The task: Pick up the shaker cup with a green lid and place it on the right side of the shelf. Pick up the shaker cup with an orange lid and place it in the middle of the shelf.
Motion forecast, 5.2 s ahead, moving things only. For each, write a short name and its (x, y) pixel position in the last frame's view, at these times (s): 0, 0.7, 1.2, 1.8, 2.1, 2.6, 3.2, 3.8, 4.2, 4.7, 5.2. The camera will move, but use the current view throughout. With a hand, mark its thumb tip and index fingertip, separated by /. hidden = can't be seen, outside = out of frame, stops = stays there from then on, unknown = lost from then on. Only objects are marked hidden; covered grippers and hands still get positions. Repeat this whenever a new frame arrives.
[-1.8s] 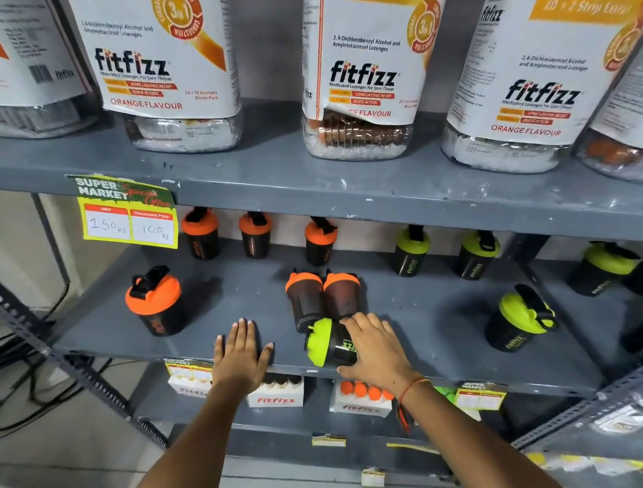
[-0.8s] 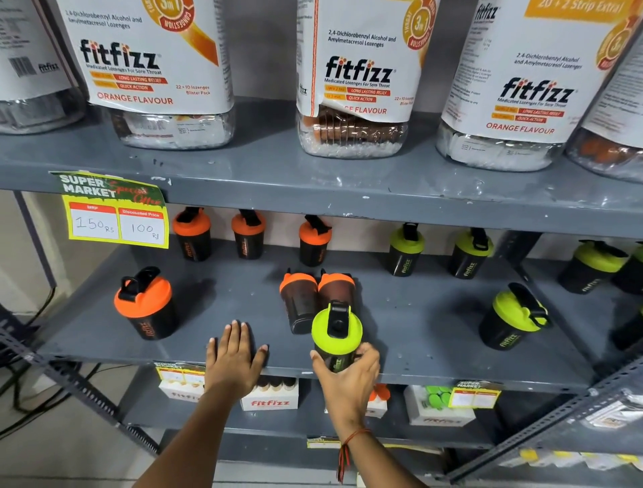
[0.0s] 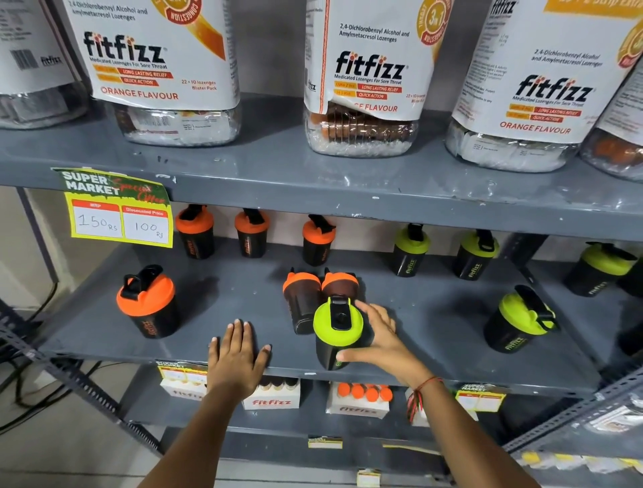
black shaker cup with green lid: (338, 333) (351, 330) (379, 347) (445, 312) (448, 310) (441, 313) stops
black shaker cup with orange lid: (341, 285) (341, 285) (341, 285) (341, 285) (341, 285) (341, 285) (341, 285) (349, 280) (357, 288) (356, 286) (360, 296)
left hand: (266, 345)/(244, 320) (266, 345)/(244, 320) (266, 346)/(245, 322) (267, 339)/(244, 316) (268, 338)/(243, 312) (269, 338)/(244, 313) (266, 328)/(239, 303) stops
right hand: (336, 356)/(352, 301) (339, 340)/(351, 311) (372, 348)/(371, 333) (432, 318)/(452, 300) (432, 321)/(454, 301) (430, 333)/(454, 299) (337, 288)/(358, 287) (336, 291)/(350, 286) (347, 312)/(363, 286) (338, 312)/(365, 284) (358, 315)/(347, 301)

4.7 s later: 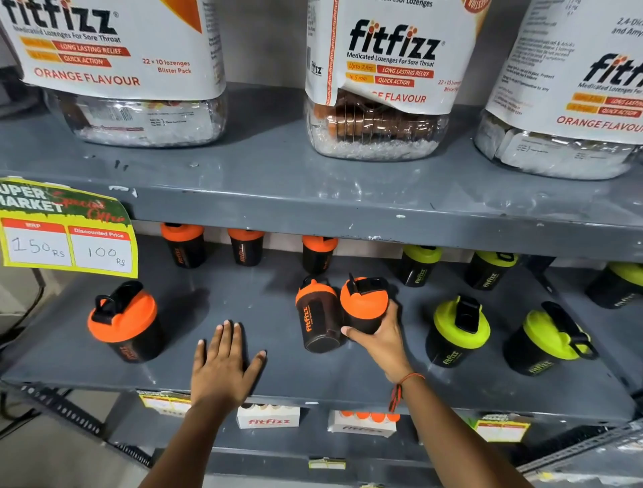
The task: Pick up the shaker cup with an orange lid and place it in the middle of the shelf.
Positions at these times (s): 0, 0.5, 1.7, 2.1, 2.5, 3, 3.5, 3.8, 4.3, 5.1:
black shaker cup with orange lid: (364, 305) (371, 324) (253, 320) (236, 323) stops
black shaker cup with orange lid: (318, 315) (318, 315) (318, 315) (318, 315) (318, 315) (318, 315) (306, 297) (322, 302) (321, 305) (326, 332)
left hand: (261, 350)/(232, 320) (261, 351)/(234, 321) (235, 367)/(200, 329) stops
right hand: (342, 331)/(373, 298) (368, 343)/(353, 321) (252, 354)/(256, 311) (239, 357)/(238, 316) (238, 359)/(235, 310) (305, 304)/(327, 294) (295, 312)/(313, 304) (302, 322)/(335, 302) (297, 330)/(336, 304) (333, 362)/(319, 336)

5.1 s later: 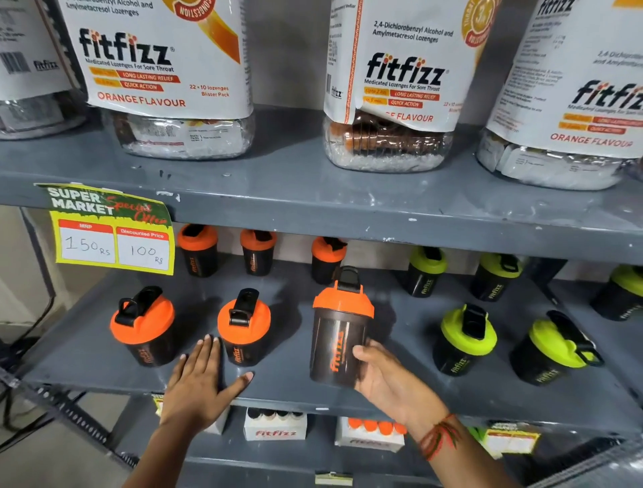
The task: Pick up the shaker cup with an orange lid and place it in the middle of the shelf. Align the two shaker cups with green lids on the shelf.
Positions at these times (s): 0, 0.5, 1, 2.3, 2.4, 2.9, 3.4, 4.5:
black shaker cup with orange lid: (340, 333) (348, 360) (344, 330) (332, 335) (328, 335) (324, 335) stops
left hand: (247, 372)/(211, 335) (247, 373)/(212, 334) (246, 372)/(210, 335) (268, 355)/(238, 350) (263, 354)/(235, 353) (266, 361)/(214, 352) (430, 431)/(388, 382) (473, 382)/(439, 355)
right hand: (346, 362)/(330, 341) (360, 397)/(340, 364) (350, 364)/(345, 329) (319, 370)/(335, 337) (316, 370)/(332, 338) (317, 378)/(332, 332) (506, 395)/(532, 396) (534, 388)/(548, 372)

